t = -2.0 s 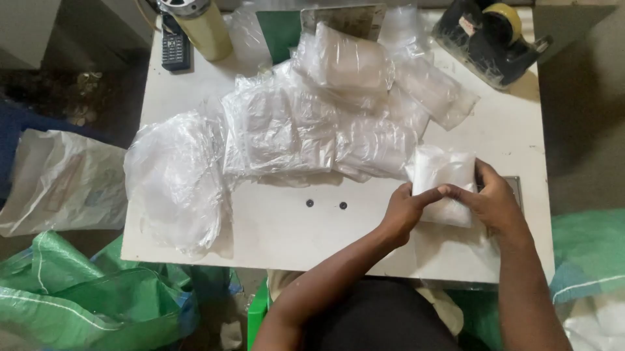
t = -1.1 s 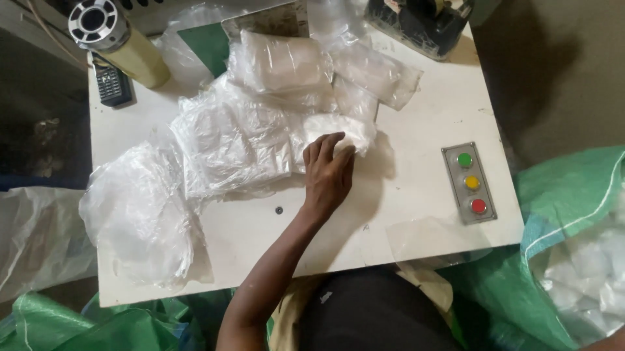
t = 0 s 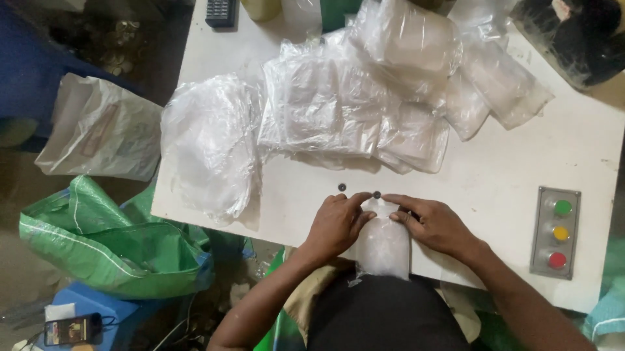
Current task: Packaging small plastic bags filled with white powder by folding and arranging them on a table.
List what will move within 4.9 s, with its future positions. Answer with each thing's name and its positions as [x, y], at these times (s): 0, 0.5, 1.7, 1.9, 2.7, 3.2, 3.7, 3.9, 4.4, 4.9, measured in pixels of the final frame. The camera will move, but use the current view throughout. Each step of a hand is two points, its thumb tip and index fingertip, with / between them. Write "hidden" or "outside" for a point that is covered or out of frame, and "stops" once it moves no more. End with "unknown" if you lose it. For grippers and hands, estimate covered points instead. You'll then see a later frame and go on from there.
small white plastic packet: [384, 242] [386, 249] [353, 205] [361, 200] [434, 206] [484, 180] stops
small white plastic packet: hidden hidden hidden hidden hidden [392, 217] [381, 229] [381, 234] [382, 250] [381, 254]
left hand: [372, 212]/[370, 199] [382, 230]/[376, 214] [348, 218]/[346, 212] [371, 217]/[371, 211] [382, 186]/[378, 164] [394, 203]/[389, 182] [372, 215]/[358, 191] [372, 207]/[369, 192] [376, 226]/[372, 221] [375, 228]/[370, 228]
right hand: [391, 209]/[383, 196] [389, 227]/[401, 237] unknown

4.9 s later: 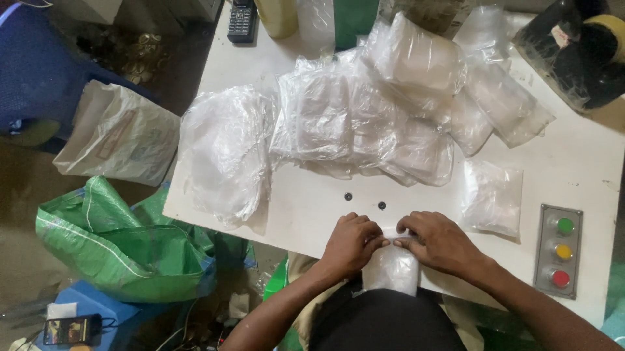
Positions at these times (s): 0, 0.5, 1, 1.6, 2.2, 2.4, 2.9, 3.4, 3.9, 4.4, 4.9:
small white plastic packet: [392, 263] [388, 264] [368, 237] [351, 228] [384, 204] [402, 212] [497, 195] [506, 190] stops
small white plastic packet: hidden hidden hidden hidden hidden [325, 113] [325, 113] [399, 222] [422, 229] [399, 219] [391, 223]
left hand: [386, 238]/[381, 238] [384, 259]/[375, 247] [361, 232]/[359, 230] [338, 216]/[334, 228] [404, 220]/[406, 219] [402, 221]/[401, 220] [320, 166]/[323, 145] [373, 196]/[374, 203] [408, 196]/[411, 172] [362, 252]/[362, 221] [390, 258]/[377, 229]
right hand: [395, 241]/[404, 237] [397, 264]/[413, 266] [553, 142]/[543, 143] outside [424, 206]/[426, 214] [404, 215]/[410, 210] [500, 214]/[536, 197] [398, 234]/[412, 190] [409, 233]/[405, 223] [338, 281]/[326, 224] [404, 240]/[407, 221]

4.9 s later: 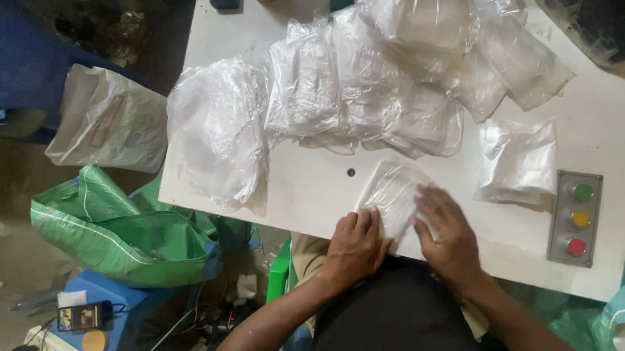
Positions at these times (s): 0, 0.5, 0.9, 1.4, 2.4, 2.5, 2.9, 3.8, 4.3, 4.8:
small white plastic packet: [393, 200] [388, 228] [391, 242] [384, 255] [343, 172] [353, 171] [371, 186] [520, 152] [525, 154] [525, 154]
small white plastic packet: hidden hidden hidden hidden hidden hidden [301, 86] [305, 82] [396, 205] [396, 226]
left hand: [392, 236]/[378, 207] [382, 202]/[380, 191] [381, 216]/[376, 215] [383, 242]/[376, 241] [348, 193]/[344, 192] [364, 192]/[360, 191] [397, 205]/[396, 210] [286, 132]/[291, 121] [366, 170]/[374, 169] [391, 198]/[387, 190]
right hand: [406, 217]/[410, 197] [394, 197]/[394, 193] [399, 217]/[401, 216] [412, 246]/[411, 244] unknown

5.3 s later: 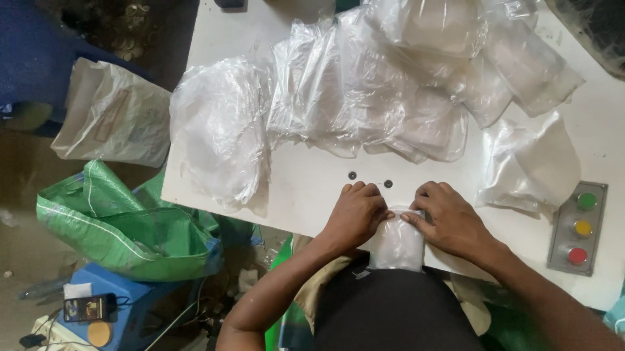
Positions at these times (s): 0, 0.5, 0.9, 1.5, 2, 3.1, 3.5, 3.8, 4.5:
small white plastic packet: [397, 241] [386, 228] [364, 190] [380, 183] [402, 202] [558, 149] stops
small white plastic packet: hidden hidden hidden hidden hidden [400, 214] [400, 229] [399, 235] [361, 193]
left hand: [391, 212]/[384, 210] [375, 216]/[371, 216] [358, 200]/[355, 192] [383, 198]/[378, 193] [400, 212]/[400, 213] [381, 173]/[380, 169] [385, 194]/[382, 197] [388, 211]/[383, 209] [354, 198]/[352, 193]
right hand: [403, 216]/[414, 215] [482, 181]/[472, 174] outside outside [400, 214]/[404, 191] [413, 215]/[424, 186] [403, 198]/[402, 194] [404, 208]/[410, 206] outside

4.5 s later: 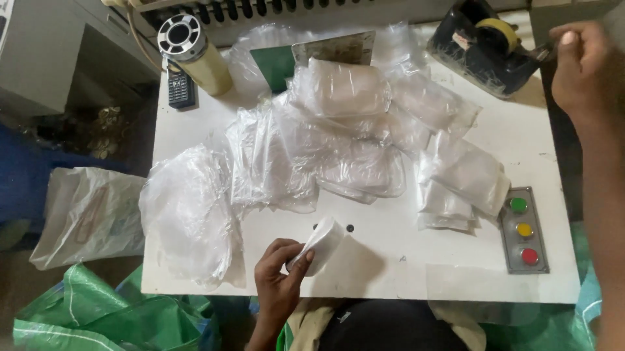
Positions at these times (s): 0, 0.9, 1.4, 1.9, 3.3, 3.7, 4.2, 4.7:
small white plastic packet: [319, 246] [350, 222] [378, 260] [461, 158] [459, 164] stops
small white plastic packet: hidden hidden [355, 170] [364, 166] [355, 280] [348, 286] [297, 250] [307, 239]
left hand: [313, 253]/[311, 248] [364, 242]/[362, 237] [364, 250]/[365, 249] [368, 181]/[371, 181] [348, 260]/[345, 252] [348, 277]/[343, 268] [296, 259]/[295, 261] [305, 249]/[304, 256]
right hand: [558, 39]/[550, 43] [451, 164]/[450, 169] [383, 260]/[383, 238] [429, 209]/[451, 158] [359, 253]/[360, 245] [361, 270]/[366, 269] [563, 26]/[552, 36] [549, 54]/[558, 60]

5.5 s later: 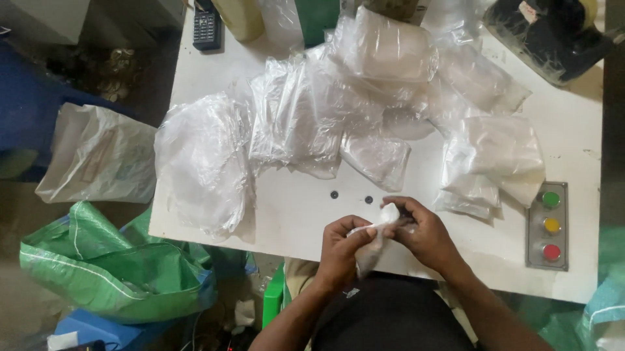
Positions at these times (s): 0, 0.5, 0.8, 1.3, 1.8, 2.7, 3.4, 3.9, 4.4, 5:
small white plastic packet: [377, 236] [517, 140] [476, 153] [457, 217] hidden hidden hidden hidden hidden hidden
small white plastic packet: [377, 160] [377, 160] [377, 160] [377, 160] [390, 153] [415, 195] [381, 180] [392, 230] [390, 238] [363, 202]
left hand: [374, 228]/[374, 230] [472, 175]/[435, 168] [493, 173]/[459, 165] [431, 218]/[423, 202] [379, 170]/[388, 163] [423, 208]/[419, 183] [376, 207]/[378, 192] [383, 204]/[379, 196] [382, 217]/[373, 218] [352, 203]/[348, 205]
right hand: [382, 231]/[386, 207] [510, 153]/[542, 123] [477, 181]/[502, 147] [465, 231]/[475, 200] outside [375, 214]/[384, 182] [391, 204]/[388, 184] [394, 202]/[393, 193] [391, 217]/[397, 217] [572, 73]/[615, 36]

